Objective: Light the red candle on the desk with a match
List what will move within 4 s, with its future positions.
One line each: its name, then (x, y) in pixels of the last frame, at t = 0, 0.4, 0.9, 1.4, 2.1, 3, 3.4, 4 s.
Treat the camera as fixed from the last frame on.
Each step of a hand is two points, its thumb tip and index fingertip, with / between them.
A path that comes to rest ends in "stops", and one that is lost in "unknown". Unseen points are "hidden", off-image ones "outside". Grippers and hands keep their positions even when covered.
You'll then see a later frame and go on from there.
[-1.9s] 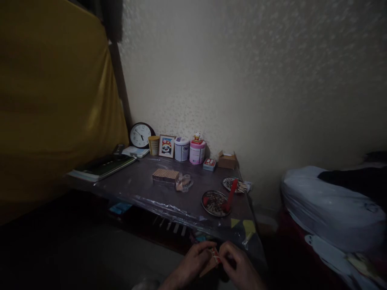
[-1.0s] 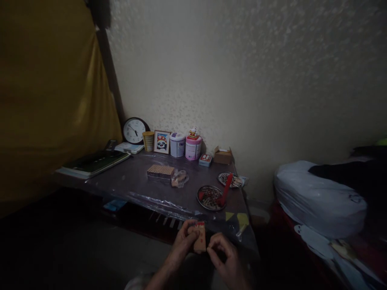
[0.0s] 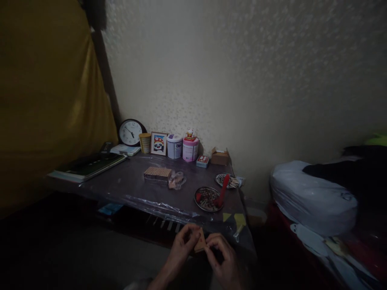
small brown matchbox: (200, 241) (203, 238) (203, 235) (205, 235) (205, 236) (209, 231) stops
wooden matchstick: hidden hidden (226, 228) (219, 231) (214, 233) (218, 227) (230, 228) (219, 230)
left hand: (200, 233)/(199, 231) (205, 246)/(205, 230) (201, 238)/(204, 229) (202, 240)/(206, 232) (202, 238)/(206, 232) (206, 232)/(208, 227) stops
right hand: (208, 246)/(207, 250) (213, 241)/(214, 244) (222, 231)/(226, 222) (223, 228)/(222, 227) (217, 233)/(215, 234) (228, 237)/(222, 232) (235, 232)/(229, 228) (228, 237)/(224, 236)

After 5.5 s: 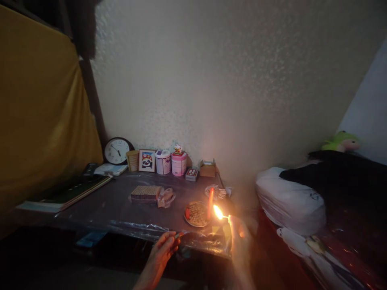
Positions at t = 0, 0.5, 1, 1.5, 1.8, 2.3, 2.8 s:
small brown matchbox: (176, 239) (177, 225) stops
wooden matchstick: (226, 217) (224, 207) (221, 194) (219, 190) stops
left hand: (172, 237)/(176, 234) (173, 223)/(175, 220) (169, 226)/(173, 222) stops
right hand: (231, 219)/(229, 218) (232, 208)/(229, 209) (230, 197)/(228, 198) (225, 194)/(225, 194) stops

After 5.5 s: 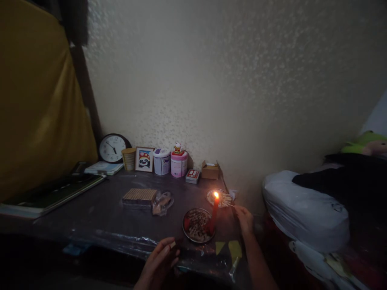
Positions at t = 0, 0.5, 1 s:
right hand: (239, 203)/(237, 206) (231, 203)/(231, 205) (230, 203)/(231, 203)

